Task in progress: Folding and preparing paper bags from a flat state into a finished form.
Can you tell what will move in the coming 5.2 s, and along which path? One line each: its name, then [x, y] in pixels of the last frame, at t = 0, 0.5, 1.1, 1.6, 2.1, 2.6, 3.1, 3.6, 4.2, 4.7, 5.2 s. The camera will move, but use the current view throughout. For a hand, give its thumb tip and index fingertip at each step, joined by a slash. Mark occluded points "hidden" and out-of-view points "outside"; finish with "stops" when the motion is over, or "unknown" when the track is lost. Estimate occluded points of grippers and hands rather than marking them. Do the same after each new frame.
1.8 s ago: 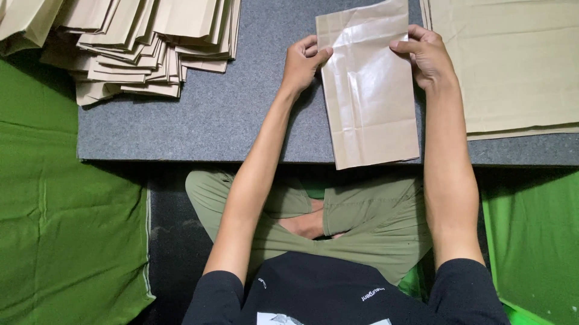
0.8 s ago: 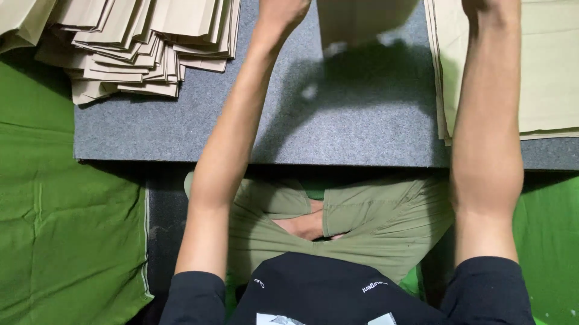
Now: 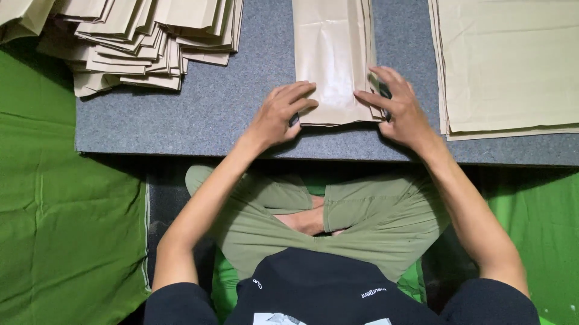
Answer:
left hand: [297, 117]/[316, 104] [313, 130]/[319, 109] [321, 128]/[320, 108] [316, 125]/[317, 107] stops
right hand: [384, 113]/[356, 92] [374, 126]/[360, 104] [391, 96]/[393, 73] [371, 87]/[383, 57] [366, 82]/[388, 51] [375, 84]/[379, 61] [375, 89]/[374, 64] [383, 76]/[392, 50] [386, 62]/[387, 52] [382, 64]/[388, 38] [391, 46]/[391, 30]

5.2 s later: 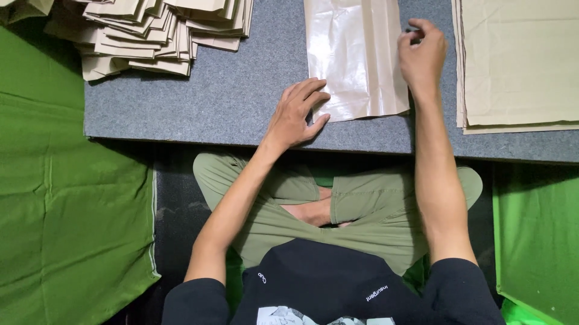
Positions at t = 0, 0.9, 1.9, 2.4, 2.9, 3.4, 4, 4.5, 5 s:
glossy brown paper bag: [356, 50] [356, 49] [354, 50] [351, 49] [352, 48] [346, 53] [351, 46] [355, 43] [361, 37]
left hand: [327, 117]/[326, 97] [326, 118]/[326, 98] [327, 117]/[326, 98] [326, 119]/[326, 100] [326, 119]/[325, 100] [364, 133]/[369, 99] [358, 118]/[352, 79] [334, 103]/[344, 80] [360, 113]/[348, 77]
right hand: [408, 37]/[408, 20] [399, 16]/[392, 11] [380, 18]/[383, 14] [385, 32]/[380, 7] [387, 35]/[384, 17] [385, 50]/[382, 30] [388, 50]/[399, 20] [392, 50]/[411, 18] [393, 51]/[416, 19]

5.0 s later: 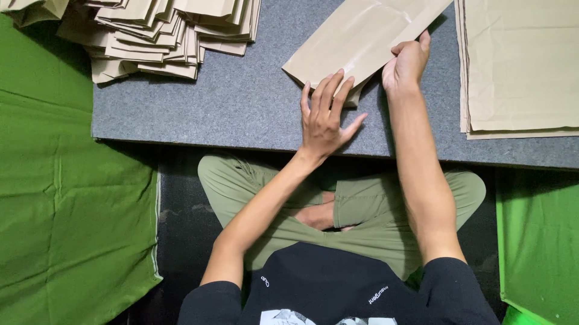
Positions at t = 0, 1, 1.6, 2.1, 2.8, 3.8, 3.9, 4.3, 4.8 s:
glossy brown paper bag: [364, 39] [360, 39] [342, 43] stops
left hand: [362, 113]/[351, 78] [333, 94]/[340, 83] [303, 95]/[313, 85] [288, 91]/[296, 80] [287, 90]/[277, 60] [285, 89]/[281, 73] [286, 89]/[282, 74] [298, 88]/[283, 61] [296, 86]/[298, 79]
right hand: [396, 53]/[419, 21] [419, 27]/[416, 21] [427, 24]/[425, 10] [362, 65]/[364, 50] [355, 66]/[355, 50] [346, 73]/[348, 59] [345, 72]/[346, 62] [350, 66]/[347, 65] [358, 63]/[355, 57]

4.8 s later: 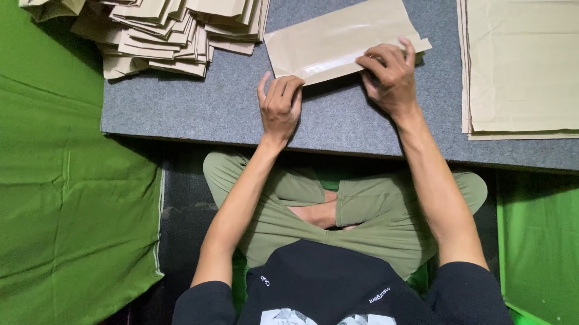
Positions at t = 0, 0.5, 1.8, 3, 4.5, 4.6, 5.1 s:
glossy brown paper bag: [343, 42] [393, 37] [364, 75] [362, 72] stops
left hand: [300, 87]/[302, 80] [317, 68]/[313, 55] [319, 123]/[316, 95] [316, 128]/[297, 105] [305, 139]/[295, 114] [318, 142]/[300, 111] [322, 158]/[310, 120]
right hand: [361, 64]/[359, 58] [454, 45]/[466, 12] [325, 68]/[333, 35] [332, 46]/[344, 10] stops

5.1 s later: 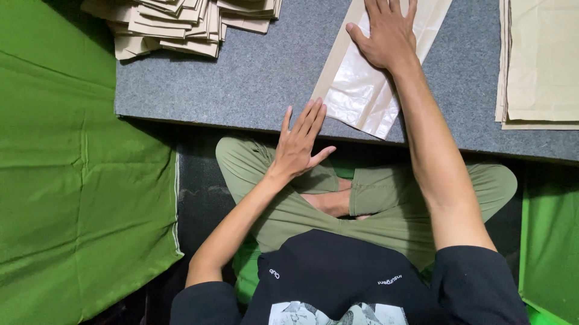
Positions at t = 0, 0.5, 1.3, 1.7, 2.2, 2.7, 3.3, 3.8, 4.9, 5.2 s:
left hand: [335, 147]/[324, 106] [329, 149]/[317, 111] [331, 149]/[317, 112] [336, 124]/[326, 87] [326, 79]/[315, 57] [324, 78]/[313, 57] stops
right hand: [349, 25]/outside [350, 24]/outside [384, 57]/[406, 17] [394, 60]/[405, 23] [416, 42]/[422, 12] [418, 40]/[422, 11] [419, 39]/[421, 15] stops

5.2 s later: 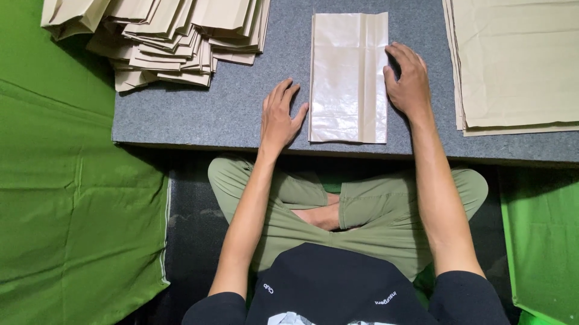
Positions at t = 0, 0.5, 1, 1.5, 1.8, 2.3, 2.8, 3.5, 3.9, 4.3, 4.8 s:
left hand: [306, 106]/[296, 86] [306, 106]/[296, 86] [306, 105]/[296, 85] [307, 105]/[296, 86] [307, 105]/[296, 86] [307, 105]/[298, 86] [308, 105]/[297, 86] [308, 102]/[297, 85] [310, 103]/[297, 85] [310, 106]/[297, 87] [313, 92]/[295, 64]
right hand: [387, 68]/[388, 48] [388, 67]/[388, 48] [388, 68]/[388, 48] [388, 68]/[388, 47] [388, 67]/[388, 48] [389, 67]/[389, 47] [389, 68]/[388, 48] [388, 67]/[393, 42] [377, 51]/[383, 34] [380, 51]/[383, 30] [387, 53]/[393, 38]

